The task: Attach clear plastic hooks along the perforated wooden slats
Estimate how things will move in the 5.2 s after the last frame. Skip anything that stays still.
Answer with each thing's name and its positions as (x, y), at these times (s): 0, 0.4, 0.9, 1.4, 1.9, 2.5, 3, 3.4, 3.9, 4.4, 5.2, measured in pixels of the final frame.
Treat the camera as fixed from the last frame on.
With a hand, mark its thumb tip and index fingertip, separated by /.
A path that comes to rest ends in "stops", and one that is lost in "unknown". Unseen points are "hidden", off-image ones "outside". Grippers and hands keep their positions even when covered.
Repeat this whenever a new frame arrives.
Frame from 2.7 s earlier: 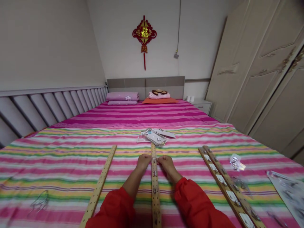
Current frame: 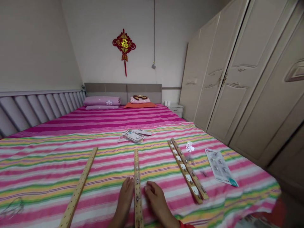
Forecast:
clear plastic adhesive hook: hidden hidden hidden hidden hidden (181, 159) (164, 170) (162, 171) (155, 182) (153, 182) (149, 186)
clear plastic adhesive hook: (190, 158) (190, 158) (190, 158) (190, 157) (194, 152) (181, 159) (166, 168) (164, 167) (162, 167) (161, 164) (161, 164)
left hand: (134, 179)/(132, 176) (129, 183)/(129, 179) (127, 184)/(128, 179) (127, 184)/(128, 179) (127, 184)/(128, 179) (134, 177)/(133, 175) (159, 175)/(161, 175) (154, 184)/(157, 184) (150, 186)/(152, 187) (149, 185)/(146, 186) (144, 187)/(142, 190)
right hand: (144, 187)/(145, 185) (200, 177)/(199, 179) (196, 155)/(193, 156) (190, 153)/(187, 152) (197, 149)/(197, 151) (186, 157)/(186, 158) (170, 166)/(172, 168) (166, 166)/(167, 168) (165, 167)/(165, 168) unknown

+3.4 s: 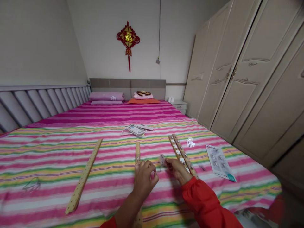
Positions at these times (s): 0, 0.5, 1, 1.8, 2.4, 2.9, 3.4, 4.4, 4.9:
clear plastic adhesive hook: (161, 162) (153, 172) (151, 171) (147, 174) (146, 160) (141, 154) (138, 151) stops
left hand: (153, 173)/(156, 173) (149, 174)/(150, 175) (148, 173)/(145, 174) (143, 175)/(141, 177) (134, 162)/(134, 169) (133, 155)/(132, 157) (134, 152)/(134, 151) (133, 153)/(137, 150) (133, 153)/(137, 150)

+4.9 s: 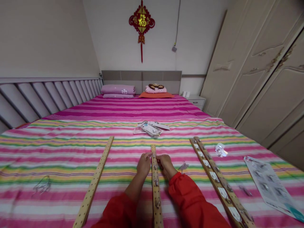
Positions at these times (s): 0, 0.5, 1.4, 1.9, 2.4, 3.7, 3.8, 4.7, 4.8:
clear plastic adhesive hook: (183, 167) (183, 167) (183, 167) (183, 169) (179, 196) (176, 201) (176, 201) (180, 201) (180, 200)
clear plastic adhesive hook: hidden hidden hidden hidden (184, 199) (181, 206) (181, 206) (192, 202) (194, 200)
left hand: (148, 157)/(153, 153) (148, 157)/(152, 153) (146, 171)/(145, 168) (156, 190)/(156, 186) (174, 203)/(173, 200) (172, 202)/(170, 205) stops
right hand: (156, 157)/(160, 159) (154, 155)/(158, 161) (191, 172)/(190, 172) (184, 171)/(182, 171) (186, 201)/(182, 202) (179, 221)/(174, 216) (179, 220)/(174, 216) (197, 195)/(196, 200) (200, 193)/(199, 197)

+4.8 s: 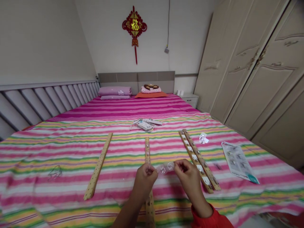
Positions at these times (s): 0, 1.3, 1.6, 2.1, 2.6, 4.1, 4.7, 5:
clear plastic adhesive hook: (162, 170) (153, 169) (153, 169) (160, 176) (160, 181) (164, 201) (152, 167) (149, 140)
clear plastic adhesive hook: (170, 167) (181, 167) (180, 166) (180, 166) (180, 166) (180, 166) hidden hidden
left hand: (157, 171)/(155, 172) (148, 172)/(151, 170) (148, 174)/(151, 172) (150, 181)/(155, 178) (150, 187)/(151, 188) (152, 198)/(157, 200) (138, 163)/(141, 161) (135, 148)/(135, 147)
right hand: (176, 163)/(175, 167) (180, 165)/(182, 165) (183, 165)/(185, 163) (169, 170)/(167, 175) (166, 175)/(165, 179) (161, 194)/(162, 193) (153, 160)/(154, 161) (151, 137)/(153, 139)

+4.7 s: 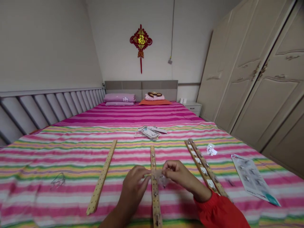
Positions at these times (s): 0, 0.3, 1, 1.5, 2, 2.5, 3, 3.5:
clear plastic adhesive hook: (162, 180) (157, 149) (154, 148) stops
left hand: (148, 175)/(151, 173) (143, 158)/(143, 157) (147, 150)/(148, 149) (148, 149)/(150, 147) (148, 152)/(151, 148) stops
right hand: (163, 172)/(165, 174) (159, 146)/(161, 148) (155, 144)/(157, 146) (154, 146)/(156, 148) (154, 144)/(153, 147) (154, 144)/(153, 147) (152, 146)/(156, 148) (152, 145)/(156, 149)

